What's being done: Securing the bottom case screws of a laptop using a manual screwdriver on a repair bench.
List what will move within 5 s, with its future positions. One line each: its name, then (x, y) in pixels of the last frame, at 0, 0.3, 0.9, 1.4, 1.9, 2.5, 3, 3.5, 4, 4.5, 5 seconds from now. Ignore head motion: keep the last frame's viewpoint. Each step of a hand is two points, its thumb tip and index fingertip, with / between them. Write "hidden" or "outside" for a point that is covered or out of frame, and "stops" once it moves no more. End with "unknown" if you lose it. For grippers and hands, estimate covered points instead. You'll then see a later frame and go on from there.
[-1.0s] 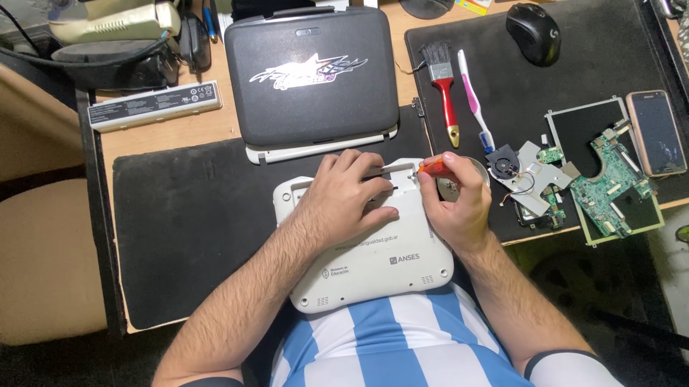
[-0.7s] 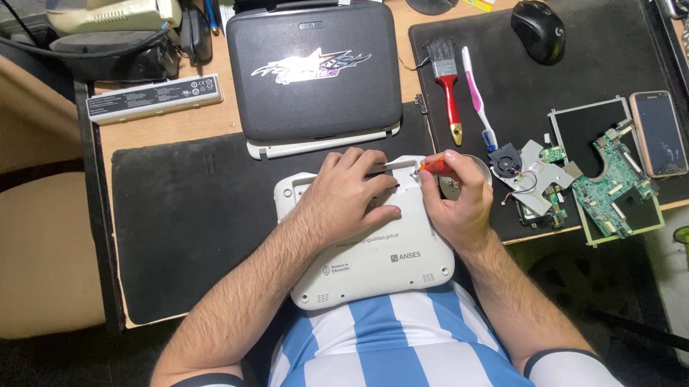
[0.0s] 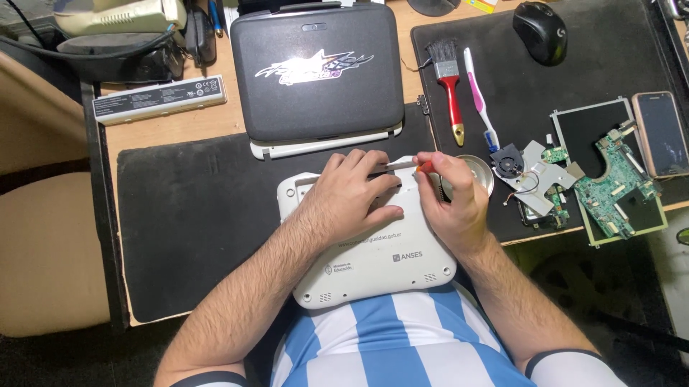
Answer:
right hand: (420, 170)/(432, 153) (417, 170)/(438, 156) (416, 168)/(431, 149) (426, 164)/(439, 143) (426, 162)/(443, 145) (424, 167)/(443, 143) (428, 163)/(447, 143) (424, 164)/(442, 145) (420, 166)/(439, 152) (417, 164)/(433, 151) (418, 164)/(431, 147)

